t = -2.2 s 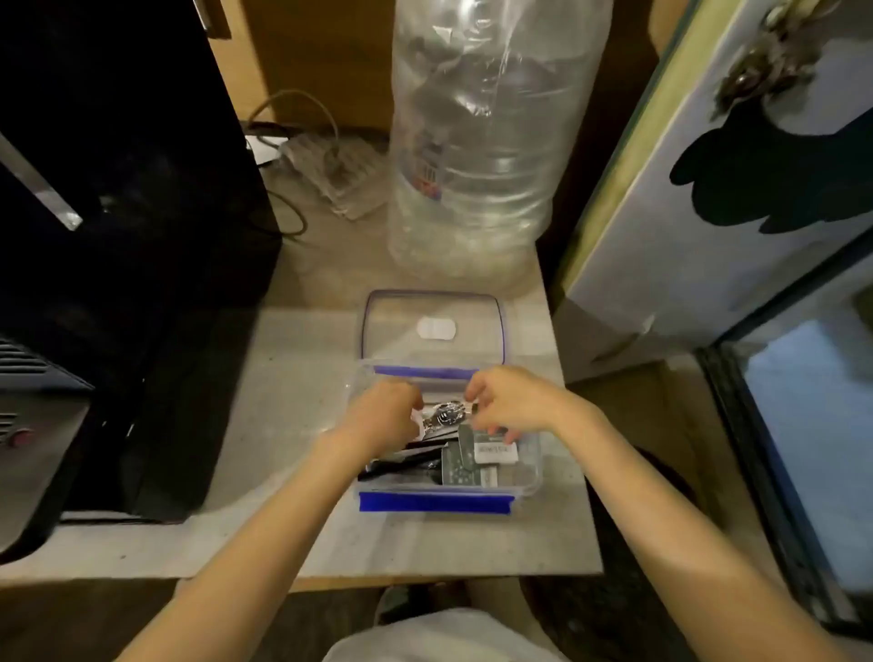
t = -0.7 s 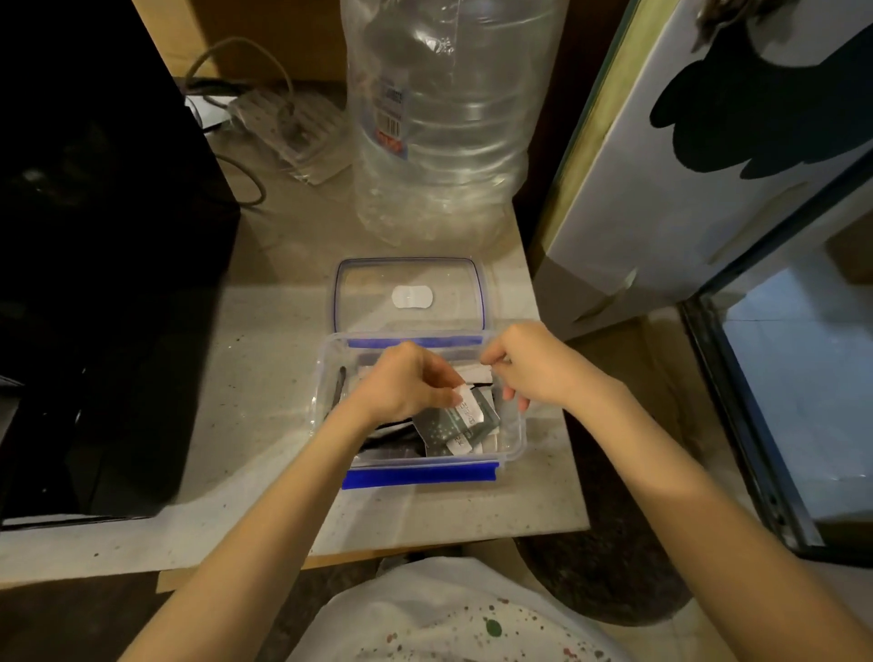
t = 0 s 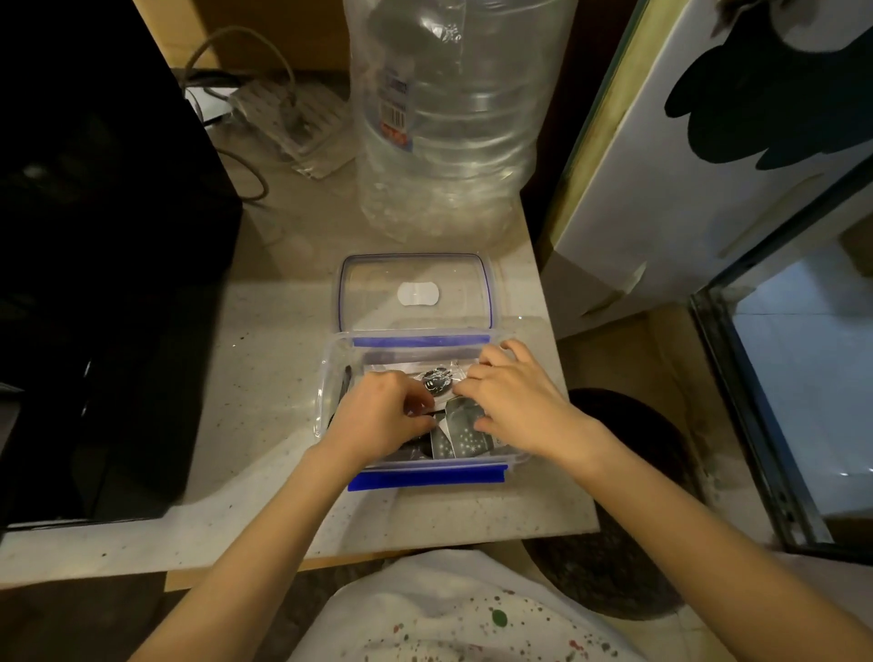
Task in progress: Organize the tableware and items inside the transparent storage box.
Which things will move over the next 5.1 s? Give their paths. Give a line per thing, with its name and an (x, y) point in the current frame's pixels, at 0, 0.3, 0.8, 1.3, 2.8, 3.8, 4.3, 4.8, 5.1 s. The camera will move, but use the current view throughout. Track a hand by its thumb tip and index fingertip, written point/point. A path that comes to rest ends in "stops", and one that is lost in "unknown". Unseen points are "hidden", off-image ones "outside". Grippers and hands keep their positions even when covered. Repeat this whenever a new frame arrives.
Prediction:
green and white sachets: (467, 429) (461, 434) (450, 442) (466, 421) (468, 431) (465, 380) (478, 426) (466, 429) (465, 434)
black plastic utensil in clear wrapper: (435, 381) (435, 381) (435, 381) (413, 391) (409, 399) hidden hidden (432, 392) (432, 392)
bunch of thin black straws: (390, 434) (390, 434) (390, 434) (390, 434) (390, 434) (390, 434) (398, 424) (405, 417) (408, 413)
left hand: (437, 414)/(435, 402) (440, 417)/(439, 408) (438, 411)/(445, 418) (377, 358)/(385, 349) (380, 382)/(388, 370) (426, 364)/(437, 367) (450, 426)/(450, 399) (452, 431)/(456, 393) (450, 426)/(458, 398)
right hand: (464, 420)/(449, 390) (465, 420)/(458, 408) (448, 435)/(450, 426) (465, 407)/(446, 371) (465, 412)/(452, 394) (497, 381)/(477, 335) (480, 385)/(459, 379) (465, 417)/(464, 397) (483, 418)/(465, 399)

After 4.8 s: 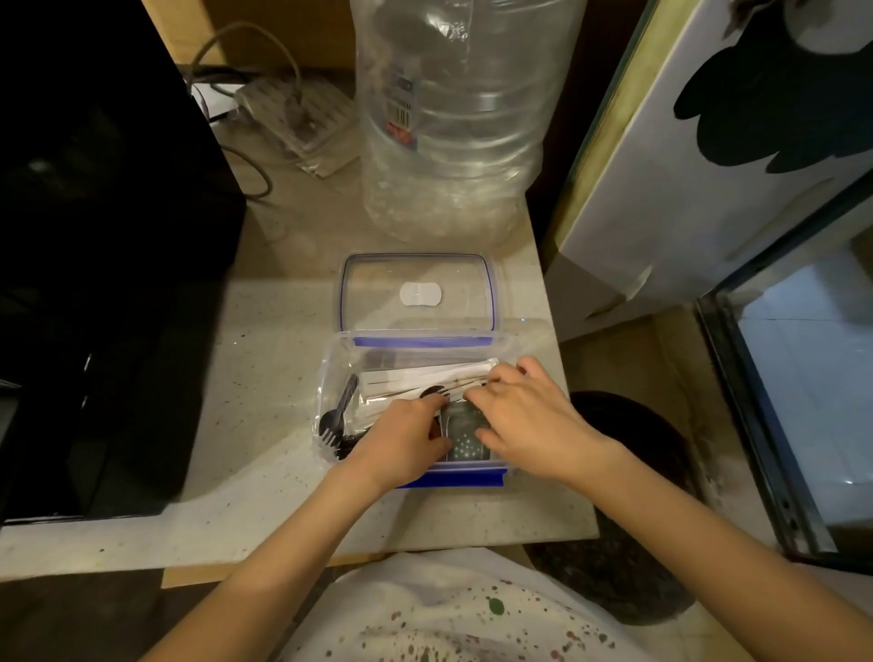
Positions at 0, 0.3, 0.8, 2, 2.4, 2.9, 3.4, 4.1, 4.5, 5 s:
green and white sachets: (467, 431) (466, 437) (468, 442) (485, 407) (474, 429) (465, 445) stops
black plastic fork in clear wrapper: (337, 414) (337, 414) (337, 414) (337, 414) (337, 414) (337, 414) hidden hidden (333, 398) (382, 425)
black plastic utensil in clear wrapper: (434, 393) (434, 393) (434, 393) (434, 393) (434, 393) (434, 393) (434, 393) (425, 401) (427, 399) (414, 364)
bunch of thin black straws: (404, 418) (409, 413) (422, 411) hidden (449, 404) (439, 391) (415, 405) (394, 419) (417, 414) (417, 414)
left hand: (452, 433)/(457, 394) (451, 428)/(460, 400) (462, 427)/(471, 416) (444, 437)/(446, 436) (425, 439)/(439, 436) (417, 436)/(420, 433) (382, 396)/(379, 383) (332, 471)/(329, 445) (310, 419)/(319, 409) (373, 420)/(384, 405)
right hand: (466, 419)/(466, 398) (485, 420)/(466, 401) (488, 423)/(484, 430) (502, 410)/(504, 408) (494, 414)/(483, 410) (494, 402)/(480, 410) (488, 393)/(474, 404) (459, 396)/(445, 385) (452, 390)/(443, 383) (455, 355)/(456, 357)

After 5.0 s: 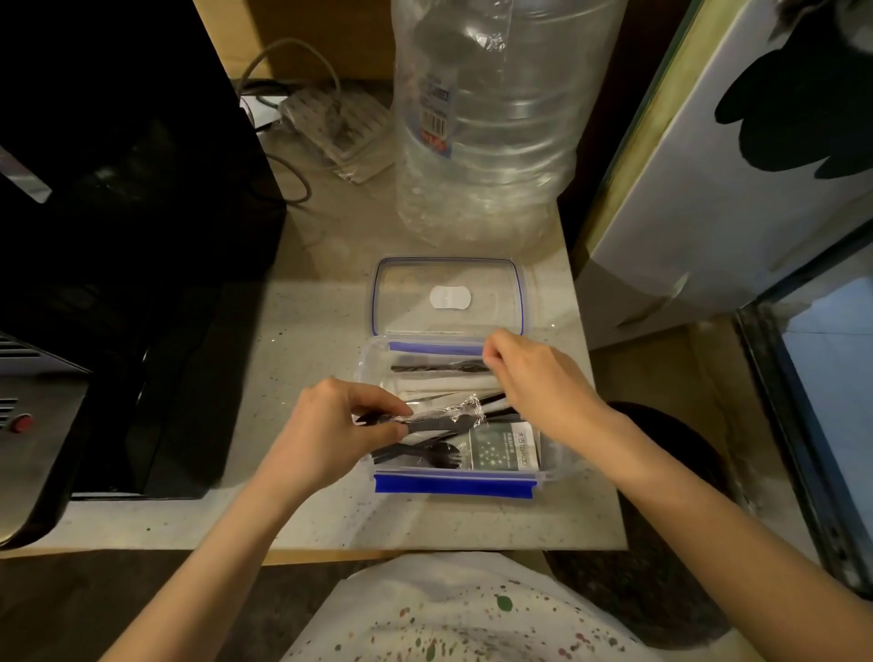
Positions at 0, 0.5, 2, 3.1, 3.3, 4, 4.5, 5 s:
black plastic fork in clear wrapper: (416, 420) (377, 420) (412, 449) stops
black plastic utensil in clear wrapper: (443, 366) hidden (445, 414) (434, 441) (439, 438) (431, 423) (423, 443) (441, 451)
left hand: (403, 419)/(414, 404) (368, 421)/(379, 408) (409, 404)/(426, 386) (415, 425)/(417, 422) (439, 438)/(424, 429) (414, 414)/(426, 403) (407, 412)/(405, 412) (403, 420)/(406, 419)
right hand: (484, 358)/(485, 360) (443, 425)/(443, 428) (480, 414)/(466, 409) (450, 444)/(447, 415) (454, 444)/(451, 417) (453, 424)/(440, 406) (435, 437)/(432, 422) (498, 428)/(493, 410)

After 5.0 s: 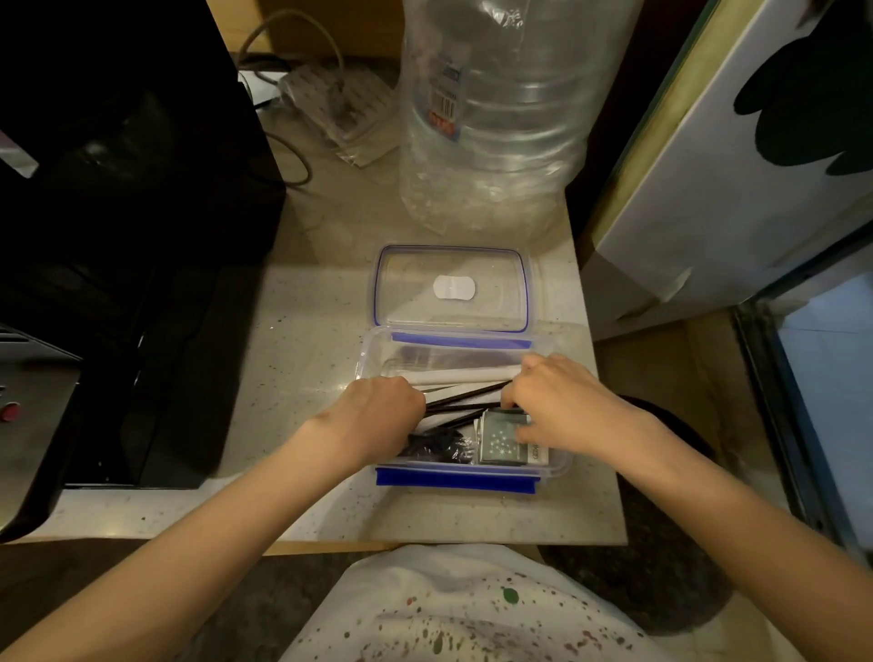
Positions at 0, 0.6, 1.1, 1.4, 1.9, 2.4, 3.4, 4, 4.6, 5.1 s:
green and white sachets: (507, 437) (511, 438) (501, 446) (511, 442) (516, 440) (527, 394) (518, 432) (514, 437) (516, 438) (462, 428)
left hand: (406, 412)/(409, 410) (413, 421)/(421, 417) (413, 426)/(417, 424) (418, 428)/(420, 424) (420, 430)/(422, 426) (423, 428)/(428, 420) (435, 433)/(443, 421) (433, 425)/(441, 416) (431, 427)/(437, 419) (404, 415)/(413, 408)
right hand: (503, 422)/(498, 403) (504, 421)/(490, 404) (493, 428)/(454, 413) (491, 414)/(469, 410) (517, 419)/(492, 423) (527, 371)/(518, 365) (531, 405)/(516, 402) (528, 417)/(517, 395) (529, 440)/(516, 395) (502, 422)/(489, 386)

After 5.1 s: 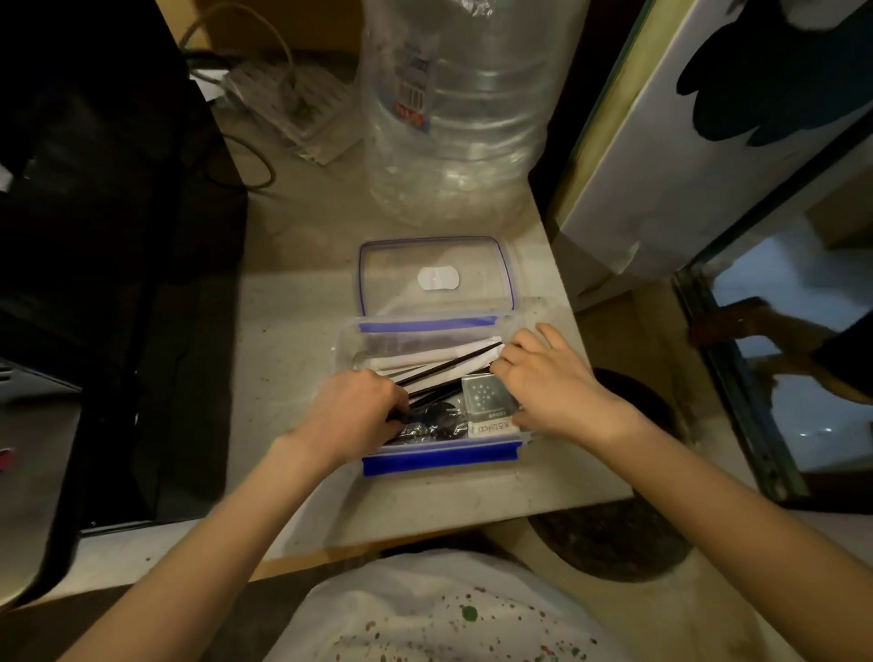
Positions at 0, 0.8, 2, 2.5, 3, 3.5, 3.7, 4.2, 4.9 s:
bunch of thin black straws: (439, 381) (421, 385) (406, 383) (413, 379) (413, 390) (423, 387) stops
bunch of white paper-wrapped straws: (431, 362) (431, 362) (431, 362) (431, 362) (431, 362) (416, 363) (411, 365) (404, 366) (393, 361)
left hand: (411, 408)/(418, 401) (407, 410)/(410, 402) (389, 407)/(398, 409) (389, 398)/(392, 403) (387, 370)/(387, 372) (391, 389)/(390, 383) (390, 390)/(389, 386) (384, 390)/(382, 394) (390, 383)/(389, 380)
right hand: (507, 402)/(489, 370) (453, 403)/(432, 396) (435, 383)/(425, 381) (423, 376)/(421, 367) (430, 379)/(423, 371) (444, 368)/(444, 362) (431, 357)/(424, 357) (462, 386)/(451, 383) (453, 369)/(434, 363)

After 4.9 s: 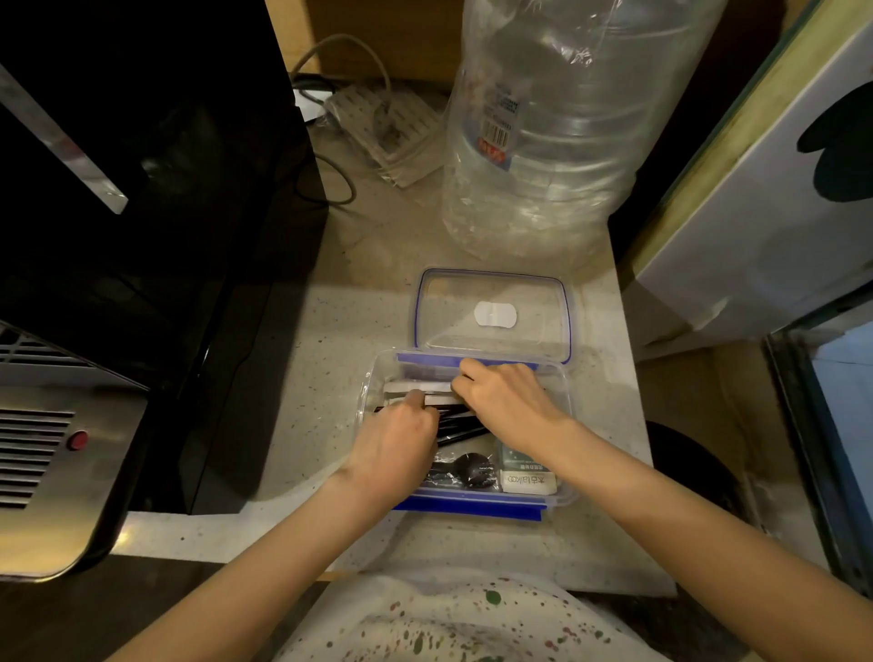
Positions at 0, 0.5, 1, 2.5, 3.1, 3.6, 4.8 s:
bunch of white paper-wrapped straws: (436, 393) (436, 397) (432, 394) (472, 392) (478, 392) (464, 390) (436, 387)
left hand: (429, 417)/(429, 412) (425, 420)/(432, 421) (422, 425)/(428, 429) (418, 388)/(431, 358) (448, 392)/(442, 404) (467, 425)/(455, 410) (447, 413)/(453, 404)
right hand: (495, 411)/(477, 402) (453, 401)/(454, 375) (454, 400)/(461, 384) (507, 424)/(510, 377) (510, 412)/(507, 381) (519, 390)/(505, 364) (469, 402)/(459, 386)

